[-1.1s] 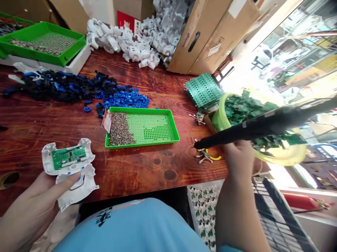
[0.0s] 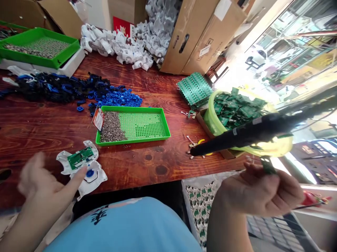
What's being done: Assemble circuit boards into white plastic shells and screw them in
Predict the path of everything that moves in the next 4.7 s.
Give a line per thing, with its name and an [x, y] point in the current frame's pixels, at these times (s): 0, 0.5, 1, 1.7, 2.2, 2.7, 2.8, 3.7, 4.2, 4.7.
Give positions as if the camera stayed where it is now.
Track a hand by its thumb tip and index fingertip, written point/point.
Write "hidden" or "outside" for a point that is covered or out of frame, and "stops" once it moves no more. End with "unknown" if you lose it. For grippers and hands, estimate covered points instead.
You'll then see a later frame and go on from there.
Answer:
white plastic shell with green circuit board: [73, 169] [79, 165] stops
small green circuit board with wire connector: [267, 166] [119, 192] [114, 183] [122, 170] [141, 152] [138, 151] [138, 152] [136, 152] [141, 154] [143, 159]
black and blue plastic bracket: hidden hidden hidden hidden hidden hidden outside [117, 168] [116, 171] [121, 176]
round blue plastic button: [82, 176] [91, 172] stops
right hand: [262, 172]/[265, 166] [134, 191]/[125, 185] [130, 184]/[120, 180] [140, 171]/[131, 171] [148, 157]/[147, 153] [146, 156]/[145, 152] [146, 156]/[144, 153] [142, 158]/[142, 152] [146, 159]/[145, 155] [149, 160]/[148, 157]

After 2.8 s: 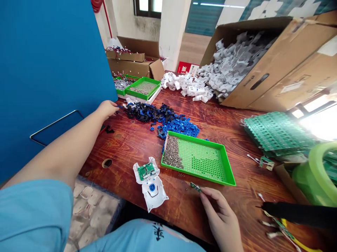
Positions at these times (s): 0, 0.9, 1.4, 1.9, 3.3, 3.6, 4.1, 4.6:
small green circuit board with wire connector: [195, 187] [208, 194] [204, 194] [199, 198] stops
black and blue plastic bracket: [119, 106] [189, 204] [189, 207] [189, 214] [196, 233] [197, 234] [198, 238] [191, 237]
left hand: [124, 105]/[123, 105] [192, 216]/[186, 201] [191, 217]/[184, 203] [187, 213]/[185, 206] [191, 233]/[198, 233] [185, 232]/[199, 232] [186, 237]/[201, 244] [181, 232]/[194, 244]
right hand: [202, 197]/[201, 191] [214, 205]/[213, 197] [209, 203]/[206, 196] [207, 203]/[203, 198] [205, 245]/[206, 238] [204, 246]/[208, 231] [201, 250]/outside [193, 247]/[199, 248]

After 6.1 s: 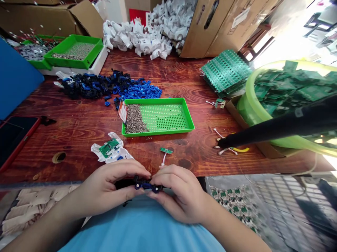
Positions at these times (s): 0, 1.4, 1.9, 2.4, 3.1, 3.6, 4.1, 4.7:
left hand: [140, 186]/[151, 179] [139, 186]/[151, 187] [140, 189]/[151, 190] [142, 186]/[152, 188] [145, 192]/[150, 179] [141, 192]/[149, 191] [143, 197]/[146, 194] [145, 199]/[149, 195]
right hand: [152, 196]/[151, 186] [152, 194]/[151, 179] [145, 200]/[145, 186] [146, 195]/[147, 190] [156, 194]/[154, 181] [154, 198]/[153, 184] [156, 200]/[152, 196] [161, 195]/[155, 192]

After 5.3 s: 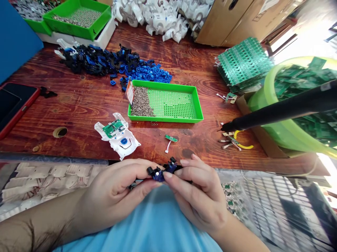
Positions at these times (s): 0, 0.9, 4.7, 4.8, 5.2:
black and blue plastic bracket: [162, 171] [160, 178] hidden hidden hidden
left hand: [156, 179]/[161, 178] [145, 181]/[160, 175] unknown
right hand: [175, 183]/[167, 178] [163, 187]/[164, 173] [260, 178]/[286, 188] [231, 176]/[243, 181] [180, 146]/[178, 139]

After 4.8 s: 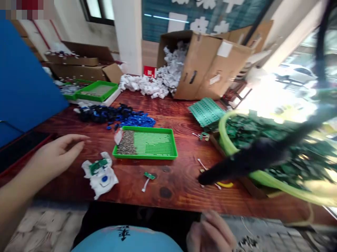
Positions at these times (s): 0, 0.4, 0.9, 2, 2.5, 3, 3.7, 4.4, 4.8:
small green circuit board with wire connector: [150, 176] [150, 176] [150, 176] [138, 166] [127, 175] [118, 185] [117, 192] [117, 196] [116, 196]
black and blue plastic bracket: hidden hidden hidden [104, 178] [118, 186] [114, 190] [111, 194] stops
left hand: [86, 144]/[86, 141] [90, 128]/[89, 126] [105, 124]/[103, 121] [98, 182]/[107, 181] [111, 189]/[120, 189] [111, 192]/[119, 189] [114, 197]/[116, 204] [117, 202]/[117, 211] [115, 200]/[114, 210]
right hand: [199, 218]/[204, 222] [154, 183]/[152, 176] [154, 175]/[155, 173] [140, 173]/[143, 167] [135, 181]/[133, 173] [132, 190]/[120, 181] [126, 196]/[115, 190] [126, 202]/[116, 199] [126, 200]/[118, 199]

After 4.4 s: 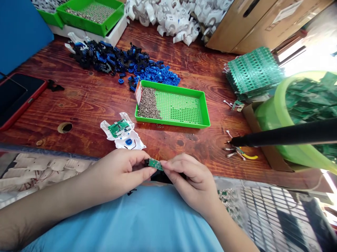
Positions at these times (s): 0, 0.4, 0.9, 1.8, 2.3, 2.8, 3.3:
small green circuit board with wire connector: [155, 164] [155, 164] [156, 155] [158, 163] [156, 173] [155, 178] [157, 176]
black and blue plastic bracket: [147, 164] [147, 163] [156, 163] [156, 160] [153, 169] [152, 174] [152, 177]
left hand: [156, 170]/[153, 175] [155, 168]/[152, 175] [157, 157]/[162, 160] [146, 166]/[161, 158] [135, 168]/[159, 162] [135, 173]/[161, 165] [139, 172]/[162, 166]
right hand: [167, 170]/[159, 169] [167, 168]/[160, 168] [155, 178]/[162, 154] [162, 169]/[182, 151] [158, 177]/[170, 170] [170, 176]/[167, 177] [161, 186]/[160, 179]

